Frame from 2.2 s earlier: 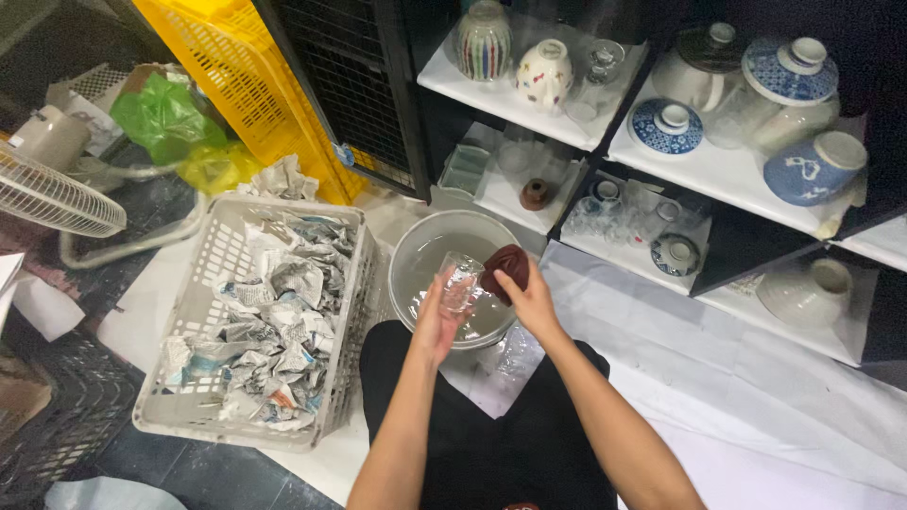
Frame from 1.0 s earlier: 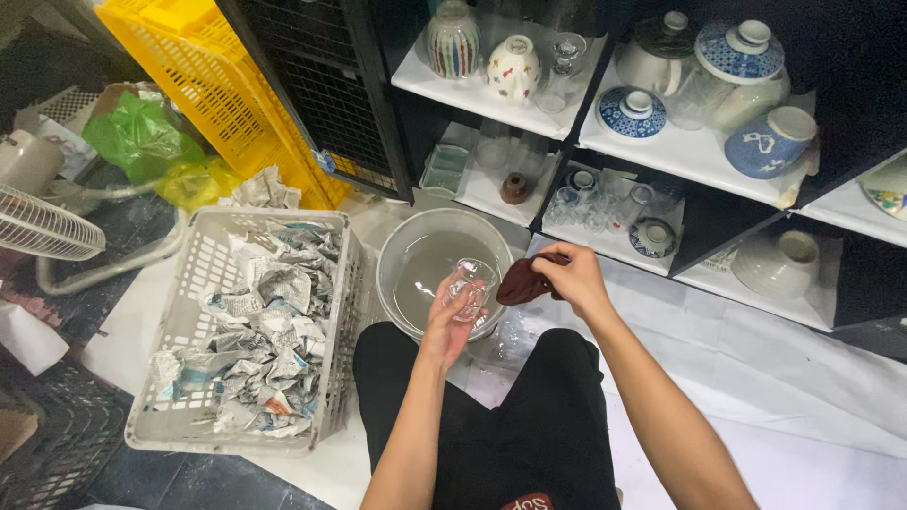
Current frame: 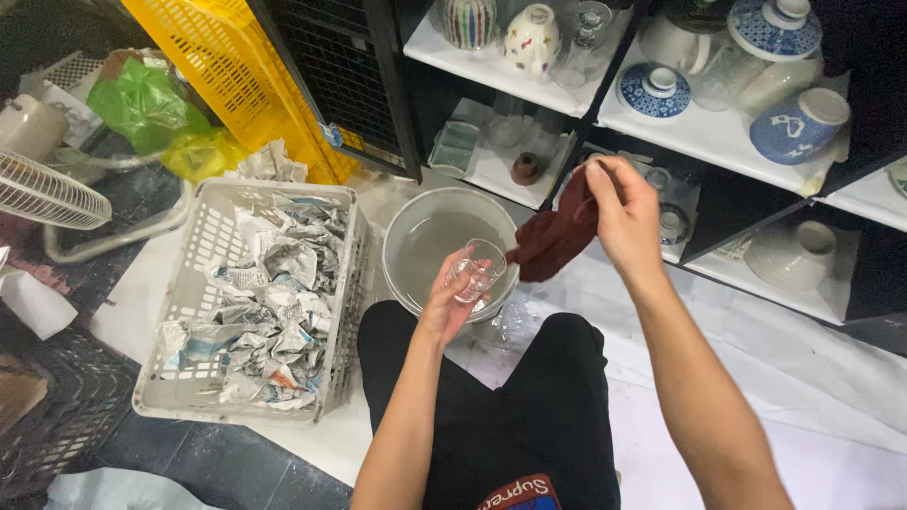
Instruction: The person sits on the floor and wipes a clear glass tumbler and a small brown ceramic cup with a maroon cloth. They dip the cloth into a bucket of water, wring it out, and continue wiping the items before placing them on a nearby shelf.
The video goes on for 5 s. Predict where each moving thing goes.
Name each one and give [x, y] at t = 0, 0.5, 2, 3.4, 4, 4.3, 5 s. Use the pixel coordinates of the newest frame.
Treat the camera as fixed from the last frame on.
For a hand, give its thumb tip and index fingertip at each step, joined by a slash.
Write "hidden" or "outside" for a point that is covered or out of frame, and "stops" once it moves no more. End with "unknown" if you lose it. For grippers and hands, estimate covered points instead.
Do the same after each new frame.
clear glass tumbler: [476, 271] [483, 273] hidden [524, 260] [550, 271] [549, 271] [512, 263]
maroon cloth: [558, 231] [566, 238] [514, 254] [545, 236] [524, 255] [513, 255] [548, 235]
left hand: [465, 275]/[470, 247] [460, 271]/[480, 247] [483, 252]/[496, 241] [496, 237]/[498, 220] [479, 240]/[499, 234] [459, 262]/[484, 240] [540, 262]/[520, 228]
right hand: [593, 170]/[580, 172] [591, 161]/[575, 171] [523, 263]/[513, 272] [571, 219]/[553, 214] [572, 224]/[550, 208] [573, 223]/[543, 210] [557, 232]/[546, 240]

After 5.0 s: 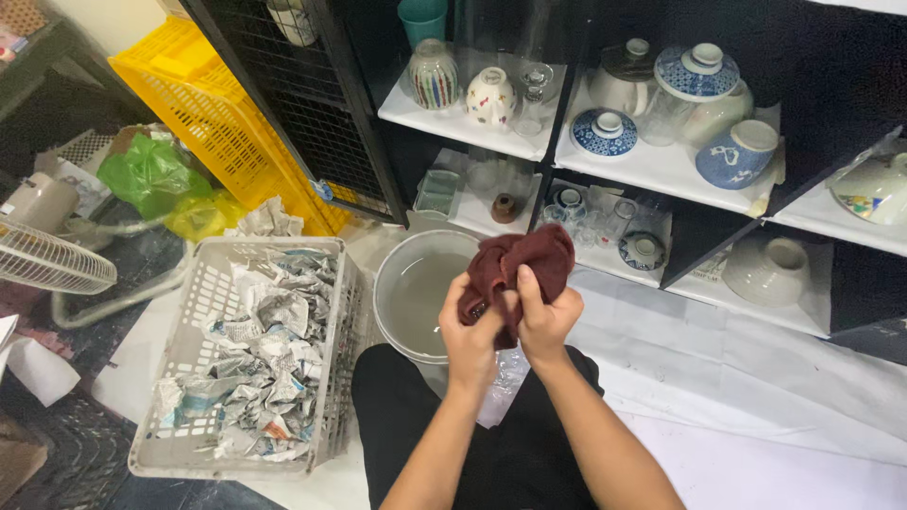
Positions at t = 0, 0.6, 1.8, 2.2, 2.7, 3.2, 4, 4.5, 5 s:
clear glass tumbler: [485, 302] hidden [464, 282] [494, 294] [468, 303] [495, 319] [492, 309] stops
maroon cloth: [516, 273] [484, 280] [512, 294] [510, 294] [500, 287] [522, 293] [517, 297] [511, 289] [509, 305]
left hand: [508, 299]/[490, 268] [436, 270]/[457, 262] [485, 265]/[478, 252] [469, 257]/[492, 291] [478, 286]/[468, 267] [529, 338]/[493, 282] [467, 259]/[485, 277] [452, 283]/[474, 285] [477, 287]/[484, 290]
right hand: [525, 270]/[518, 278] [476, 325]/[483, 292] [484, 332]/[485, 311] [498, 341]/[490, 323] [495, 324]/[495, 305] [527, 295]/[516, 292] [485, 322]/[494, 304] [519, 303]/[510, 287] [495, 348]/[490, 326]

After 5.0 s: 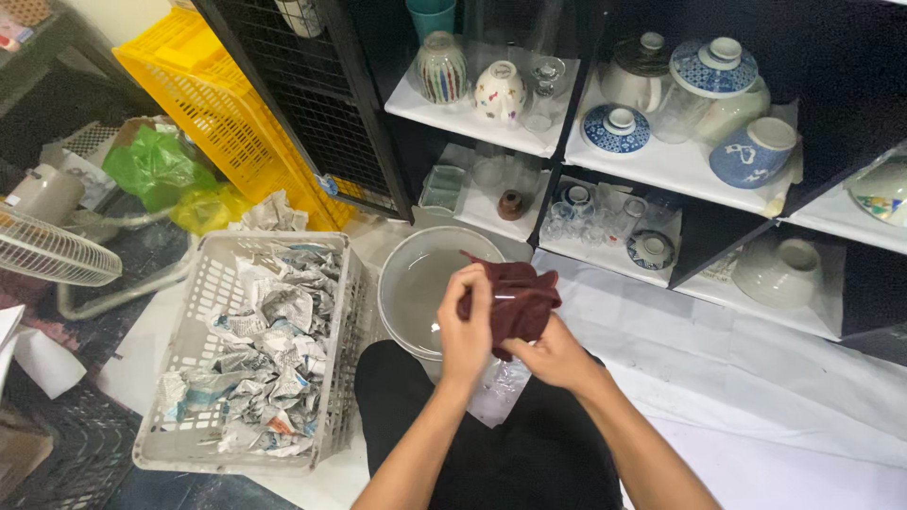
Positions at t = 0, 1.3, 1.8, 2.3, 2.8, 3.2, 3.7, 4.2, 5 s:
clear glass tumbler: [499, 302] hidden hidden hidden hidden [473, 310] [490, 336] [496, 328] [524, 313]
maroon cloth: [514, 299] [498, 306] [513, 297] [508, 312] [508, 313] [527, 288] [503, 309] [505, 320] [524, 338]
left hand: [482, 280]/[489, 283] [469, 307]/[484, 315] [505, 317]/[494, 296] [490, 293]/[492, 301] [477, 296]/[490, 301] [434, 286]/[468, 281] [464, 300]/[484, 300] [456, 291]/[477, 303] [460, 335]/[454, 297]
right hand: [499, 342]/[494, 319] [496, 338]/[504, 307] [539, 286]/[531, 275] [498, 365]/[490, 351] [494, 336]/[500, 318] [548, 309]/[549, 290] [511, 333]/[499, 300] [518, 320]/[517, 313] [537, 314]/[532, 302]

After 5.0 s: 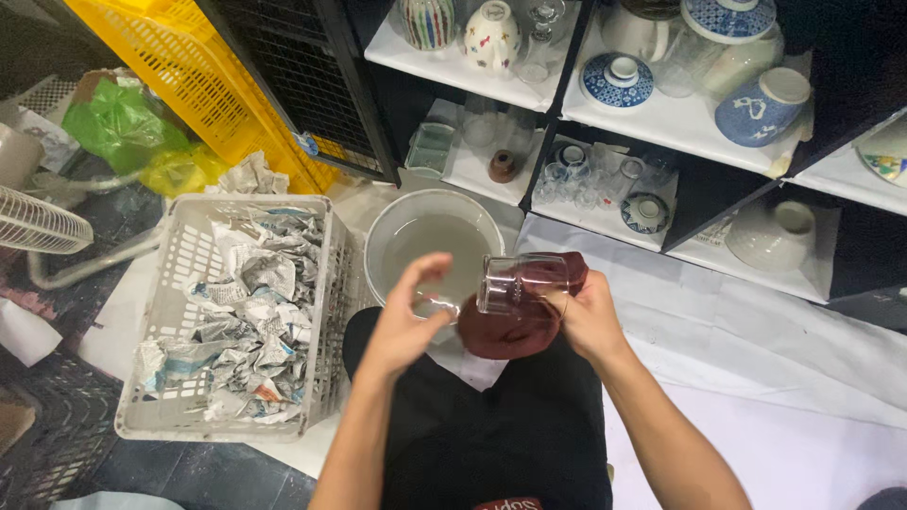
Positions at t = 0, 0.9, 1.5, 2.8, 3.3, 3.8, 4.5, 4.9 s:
clear glass tumbler: [519, 286] [498, 279] [503, 291] [511, 296] [499, 346] [493, 299] [476, 288] [468, 294]
maroon cloth: [519, 312] [553, 293] [554, 290] [561, 290] [533, 318] [521, 303] [526, 301] [535, 303]
left hand: [452, 309]/[446, 270] [484, 318]/[473, 254] [499, 345]/[481, 270] [514, 335]/[492, 278] [507, 366]/[502, 305] [500, 318]/[489, 269] [497, 298]/[463, 255] [491, 305]/[455, 270]
right hand: [533, 287]/[527, 274] [507, 334]/[516, 264] [545, 284]/[540, 263] [568, 268]/[556, 266] [504, 326]/[511, 317] [546, 286]/[512, 271] [517, 288]/[505, 280] [515, 324]/[524, 298]

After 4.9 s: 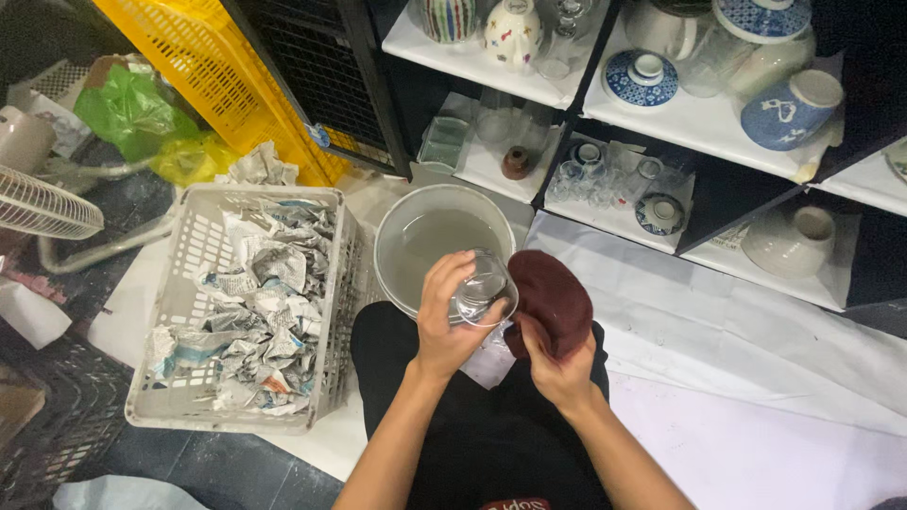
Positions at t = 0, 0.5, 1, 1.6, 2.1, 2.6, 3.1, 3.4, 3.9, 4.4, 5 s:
clear glass tumbler: [482, 289] [484, 285] [482, 293] [492, 199] [490, 181] [488, 166] [487, 154] stops
maroon cloth: [548, 300] [533, 290] [506, 301] [506, 219] [502, 165] [491, 163] [497, 173] [462, 232] [468, 265] [468, 273] [461, 277]
left hand: [504, 301]/[469, 265] [506, 304]/[467, 257] [499, 315]/[479, 263] [461, 289]/[446, 280] [447, 274]/[438, 280] [448, 277]/[443, 282] [450, 297]/[440, 284] [456, 300]/[442, 282] [451, 299]/[445, 283] [451, 299]/[444, 287] [450, 286]/[439, 272]
right hand: [527, 321]/[537, 294] [542, 281]/[526, 268] [504, 325]/[504, 299] [513, 235]/[511, 223] [508, 177]/[500, 167] [497, 176]/[501, 162] [495, 186]/[496, 170] [467, 236]/[465, 226] [471, 290]/[467, 265] [463, 284]/[479, 281] [463, 263]/[463, 261]

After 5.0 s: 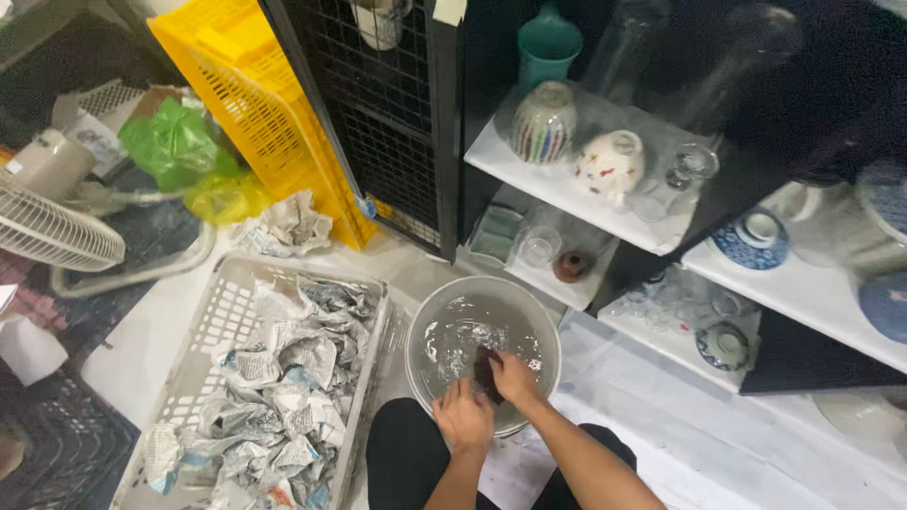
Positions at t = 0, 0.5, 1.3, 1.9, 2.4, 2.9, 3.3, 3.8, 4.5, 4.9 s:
maroon cloth: [488, 373] [502, 349] [506, 344] [495, 342] [510, 341] [508, 345] [501, 330] [491, 345] [494, 328] [499, 326]
left hand: [480, 393]/[469, 374] [508, 394]/[463, 350] [492, 358]/[485, 343] [485, 350]/[474, 335] [494, 349]/[494, 316] [504, 349]/[527, 334] [485, 347]/[493, 324] [491, 366]/[490, 329] [475, 378]/[489, 335] [457, 376]/[503, 339]
right hand: [493, 358]/[492, 354] [518, 333]/[510, 326] [500, 357]/[530, 327] [537, 341]/[529, 318] [540, 347]/[547, 328] [482, 369]/[498, 316] [498, 340]/[504, 317] [499, 358]/[497, 322] [484, 356]/[501, 305] [492, 358]/[507, 306]

